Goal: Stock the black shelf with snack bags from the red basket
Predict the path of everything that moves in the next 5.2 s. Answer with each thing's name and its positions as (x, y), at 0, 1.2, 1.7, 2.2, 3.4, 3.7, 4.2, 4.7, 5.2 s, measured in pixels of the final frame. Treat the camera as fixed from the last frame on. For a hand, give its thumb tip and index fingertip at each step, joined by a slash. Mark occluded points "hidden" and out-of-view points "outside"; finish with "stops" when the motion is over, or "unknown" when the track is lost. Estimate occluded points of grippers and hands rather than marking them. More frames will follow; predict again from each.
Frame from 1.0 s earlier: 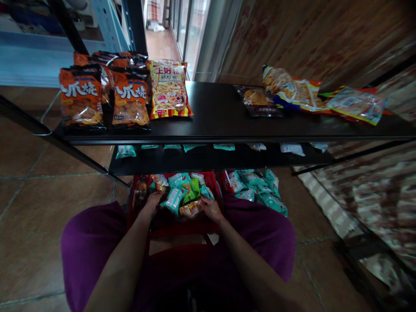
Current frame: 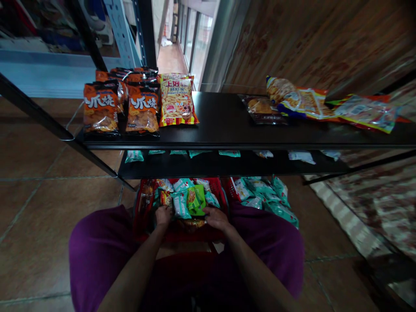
yellow and red striped shrimp snack bag: (193, 223) (185, 209) (180, 212) (182, 214) (184, 208) (187, 207) (188, 204) (188, 203) (178, 198)
left hand: (168, 208)/(170, 208) (173, 206)/(171, 205) (175, 199)/(172, 198) (170, 194)/(169, 194) (174, 203)/(177, 199) (180, 212)/(180, 205) (178, 214)/(179, 209) (175, 211)/(177, 210) (169, 208)/(170, 207)
right hand: (206, 217)/(200, 213) (192, 209)/(189, 204) (189, 219)/(185, 203) (190, 220)/(187, 205) (197, 187)/(197, 188) (200, 187)/(200, 188) (203, 185)/(203, 186) unknown

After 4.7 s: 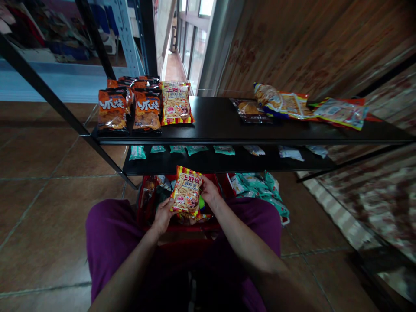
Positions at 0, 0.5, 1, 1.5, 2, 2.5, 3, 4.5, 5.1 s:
yellow and red striped shrimp snack bag: (187, 192) (178, 189) (179, 189) (178, 190) (181, 193) (179, 193) (182, 195) (184, 199) (185, 198)

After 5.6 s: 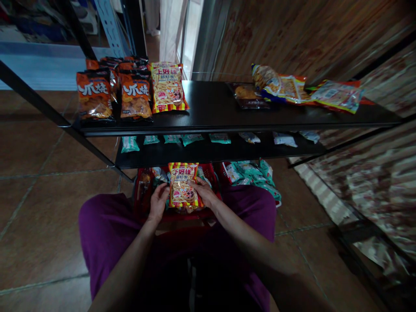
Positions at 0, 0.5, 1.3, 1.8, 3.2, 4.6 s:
yellow and red striped shrimp snack bag: (184, 185) (173, 180) (178, 197) (184, 189) (175, 186) (178, 190)
left hand: (169, 188)/(167, 185) (172, 190)/(169, 179) (166, 184)/(173, 184) (176, 195)/(177, 188) (169, 189)/(166, 181) (174, 192)/(172, 186)
right hand: (188, 182)/(188, 177) (176, 193)/(176, 177) (185, 182)/(184, 181) (192, 175)/(192, 177) (187, 199)/(189, 193) unknown

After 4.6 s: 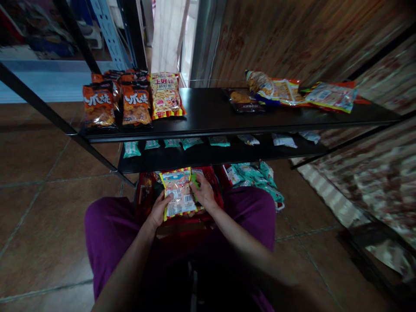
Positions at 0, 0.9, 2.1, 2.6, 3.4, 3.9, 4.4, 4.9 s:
yellow and red striped shrimp snack bag: (178, 192) (183, 187) (187, 177) (183, 110) (174, 103) (175, 108) stops
left hand: (174, 194)/(173, 189) (173, 188)/(175, 185) (182, 184)/(178, 172) unknown

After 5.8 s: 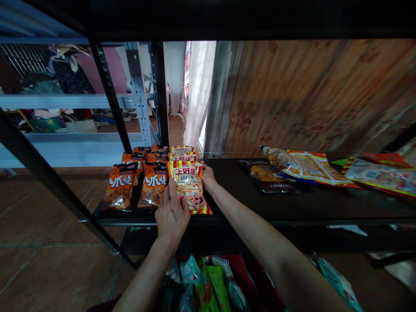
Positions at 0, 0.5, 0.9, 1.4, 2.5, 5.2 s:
left hand: (181, 198)/(172, 179) (182, 200)/(179, 184) (182, 216)/(183, 202) (183, 215)/(183, 198) (113, 177)/(107, 168) unknown
right hand: (193, 166)/(194, 166) (206, 169)/(204, 170) (195, 195)/(204, 177) (196, 193)/(202, 177) (140, 184)/(139, 169) (133, 155)/(142, 155)

